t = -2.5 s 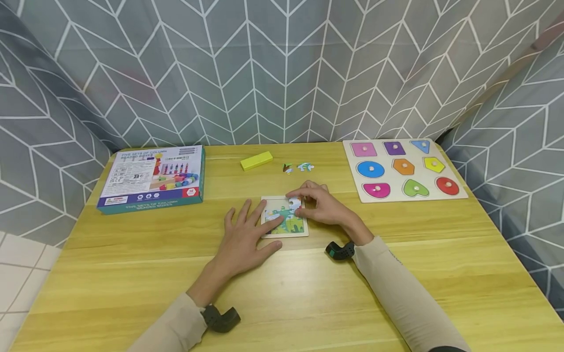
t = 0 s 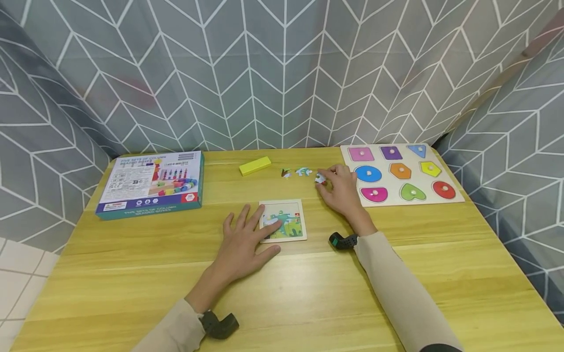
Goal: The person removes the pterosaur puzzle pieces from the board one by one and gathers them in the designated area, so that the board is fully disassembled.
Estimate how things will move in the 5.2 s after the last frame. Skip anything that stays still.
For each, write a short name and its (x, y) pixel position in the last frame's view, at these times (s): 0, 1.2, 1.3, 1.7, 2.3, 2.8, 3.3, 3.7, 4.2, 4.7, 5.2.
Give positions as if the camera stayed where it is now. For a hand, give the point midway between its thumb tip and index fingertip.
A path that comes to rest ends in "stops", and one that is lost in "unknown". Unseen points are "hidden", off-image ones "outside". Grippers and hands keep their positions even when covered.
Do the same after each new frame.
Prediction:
right hand: (315, 177) (318, 173) (317, 173) (317, 172) (317, 169) (290, 194) (273, 216) stops

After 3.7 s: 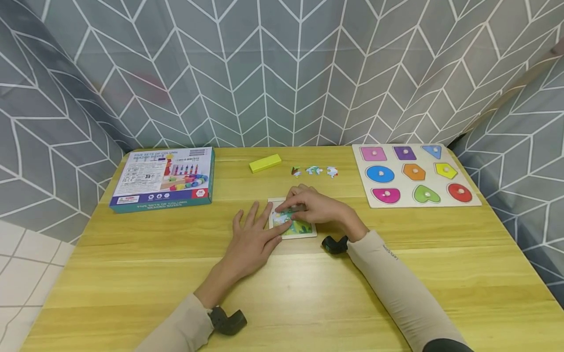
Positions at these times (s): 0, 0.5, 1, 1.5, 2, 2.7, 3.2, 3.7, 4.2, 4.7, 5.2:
square wooden puzzle board: (293, 218) (293, 218) (293, 218) (293, 218) (293, 218) (293, 218) (293, 218) (289, 217) (276, 214) (268, 212) (269, 212)
light blue jigsaw piece: (279, 218) (280, 218) (281, 217) (281, 217) (282, 217) (280, 217) (279, 217) (293, 194) (305, 188) (301, 189) (300, 188)
right hand: (281, 215) (283, 214) (282, 214) (283, 215) (283, 215) (279, 215) (279, 215) (293, 191) (307, 185) (302, 185) (300, 184)

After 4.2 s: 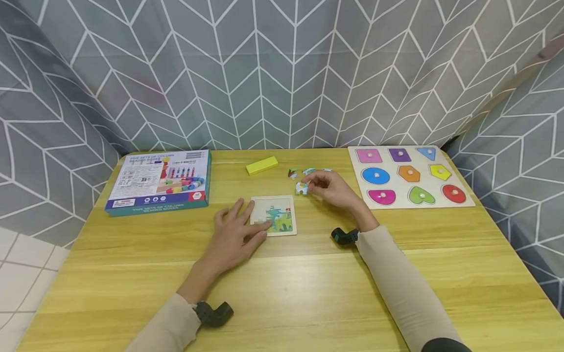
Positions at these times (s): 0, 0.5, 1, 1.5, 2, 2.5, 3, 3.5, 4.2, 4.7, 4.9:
square wooden puzzle board: (273, 215) (265, 213) (266, 213) (266, 213) (266, 213) (271, 218) (281, 222) (286, 222) stops
teal jigsaw piece: (274, 214) (274, 214) (274, 214) (274, 214) (274, 214) (274, 214) (274, 214) (274, 214) (274, 214) (291, 220) (290, 220)
right hand: (304, 186) (299, 187) (297, 185) (294, 189) (294, 187) (296, 186) (291, 202) (286, 217) stops

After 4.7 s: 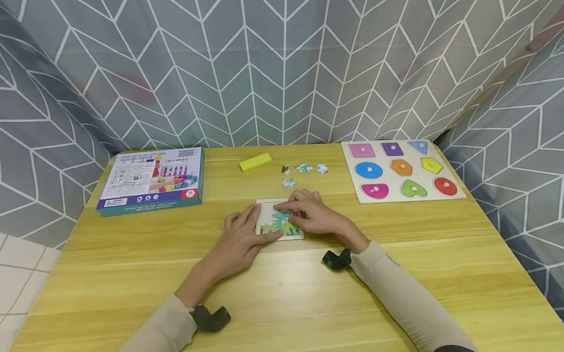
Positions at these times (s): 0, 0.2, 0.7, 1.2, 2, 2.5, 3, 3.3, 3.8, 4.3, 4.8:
teal jigsaw piece: (281, 218) (281, 217) (281, 217) (279, 215) (279, 215) (279, 215) (276, 214) (276, 215) (276, 215) (276, 215) (281, 206)

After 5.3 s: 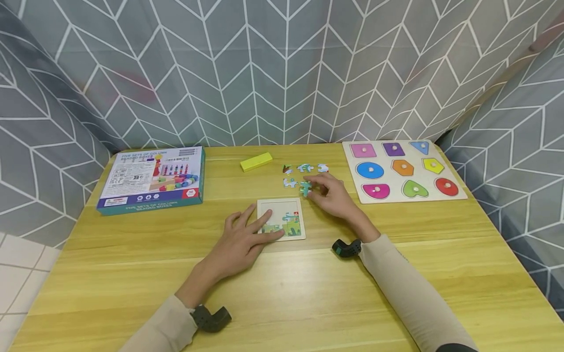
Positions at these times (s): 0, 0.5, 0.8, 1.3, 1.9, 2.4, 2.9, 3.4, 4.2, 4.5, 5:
right hand: (303, 186) (307, 183) (307, 185) (306, 185) (305, 187) (305, 186) (305, 186) (305, 184) (286, 216) stops

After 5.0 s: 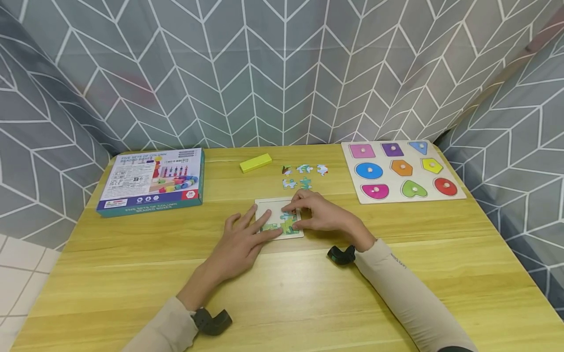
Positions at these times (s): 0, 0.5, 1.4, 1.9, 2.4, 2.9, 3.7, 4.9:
blue jigsaw piece with red spot: (290, 216) (290, 216) (289, 216) (288, 216) (289, 217) (290, 217) (289, 216) (323, 186)
right hand: (284, 221) (284, 221) (284, 221) (284, 221) (283, 220) (283, 219) (282, 219) (320, 186)

